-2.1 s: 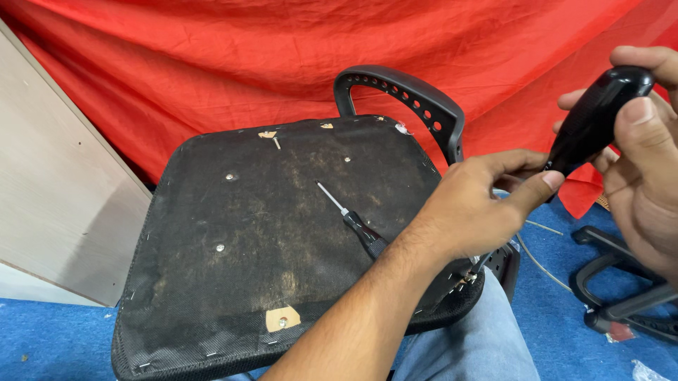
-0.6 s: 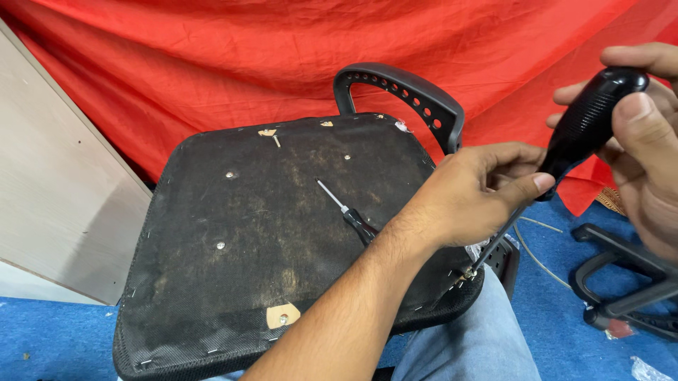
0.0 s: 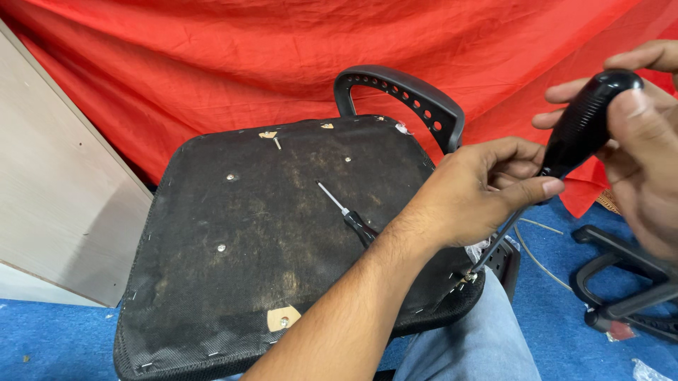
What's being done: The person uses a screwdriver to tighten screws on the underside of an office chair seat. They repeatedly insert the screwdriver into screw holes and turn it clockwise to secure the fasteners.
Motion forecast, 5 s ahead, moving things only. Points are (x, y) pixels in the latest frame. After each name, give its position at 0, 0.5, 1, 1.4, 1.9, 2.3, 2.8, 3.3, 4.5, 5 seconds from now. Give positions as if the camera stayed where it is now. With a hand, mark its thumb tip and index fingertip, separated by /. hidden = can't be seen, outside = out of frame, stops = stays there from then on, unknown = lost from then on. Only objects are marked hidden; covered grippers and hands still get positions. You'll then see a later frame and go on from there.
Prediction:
large black-handled screwdriver: (564, 155) (559, 155) (550, 152) (555, 157) (547, 155) (547, 152) (535, 150) (528, 149) stops
left hand: (558, 188)/(550, 164) (566, 193)/(548, 155) (551, 181)/(547, 163) (576, 198)/(554, 155) (553, 187)/(547, 166) (557, 188)/(545, 154) (537, 181)/(523, 164) (539, 181)/(514, 153) (537, 178)/(523, 167) (533, 174)/(522, 163)
right hand: (634, 98)/(620, 62) (597, 108)/(607, 62) (623, 96)/(597, 52) (605, 115)/(607, 72) (599, 125)/(591, 73) (576, 126)/(575, 78) (579, 113)/(573, 65) (546, 123)/(557, 68) (560, 108)/(560, 63) (547, 109)/(542, 73)

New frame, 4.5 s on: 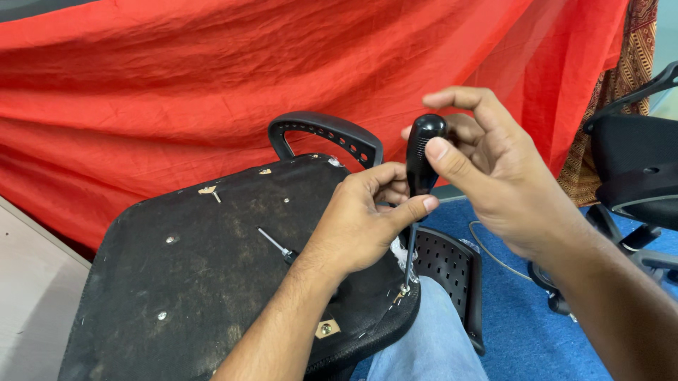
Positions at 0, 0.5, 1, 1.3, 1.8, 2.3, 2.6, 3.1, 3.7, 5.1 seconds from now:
large black-handled screwdriver: (421, 178) (423, 180) (424, 179) (423, 177) (430, 182) (433, 179) (422, 188) (406, 213) (401, 246) (389, 302)
black office chair seat with armrest: (232, 287) (232, 287) (232, 287) (232, 287) (232, 287) (236, 284) (237, 285) (230, 290) (237, 296) (253, 348)
left hand: (439, 204)/(429, 194) (435, 201)/(429, 189) (433, 200)/(430, 185) (435, 200)/(428, 182) (398, 236)/(401, 225) (408, 277)/(425, 273) (411, 278)/(421, 278) (408, 297)/(413, 302) (408, 330)/(416, 327) (323, 255)/(354, 250)
right hand: (432, 147)/(428, 107) (423, 149)/(416, 117) (425, 148)/(421, 110) (426, 146)/(421, 110) (438, 133)/(435, 97) (442, 128)/(442, 97) (424, 142)/(418, 105) (408, 168)/(398, 130) (402, 204)/(386, 159) (425, 252)/(374, 202)

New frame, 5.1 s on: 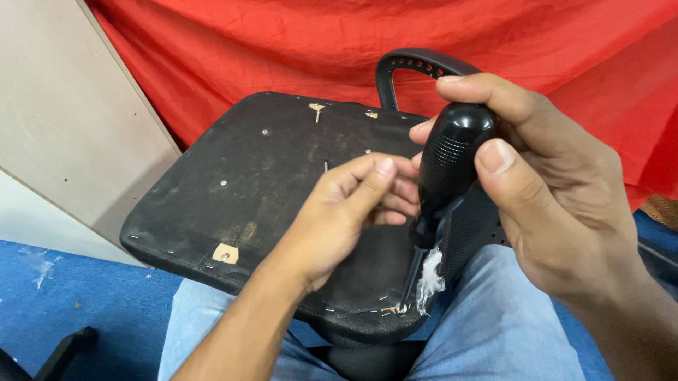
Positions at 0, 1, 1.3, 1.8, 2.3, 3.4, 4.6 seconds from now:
large black-handled screwdriver: (438, 196) (416, 200) (418, 199) (424, 201) (427, 197) (442, 205) (437, 196)
left hand: (387, 162)/(418, 175) (424, 246)/(426, 191) (432, 239)/(422, 202) (426, 240)/(437, 189) (446, 246)/(437, 204) (447, 247)/(444, 190) (447, 244)/(435, 208)
right hand: (494, 149)/(457, 92) (447, 171)/(418, 117) (437, 185)/(427, 117) (439, 177)/(422, 121) (448, 169)/(437, 109) (460, 176)/(446, 115) (469, 175)/(446, 103)

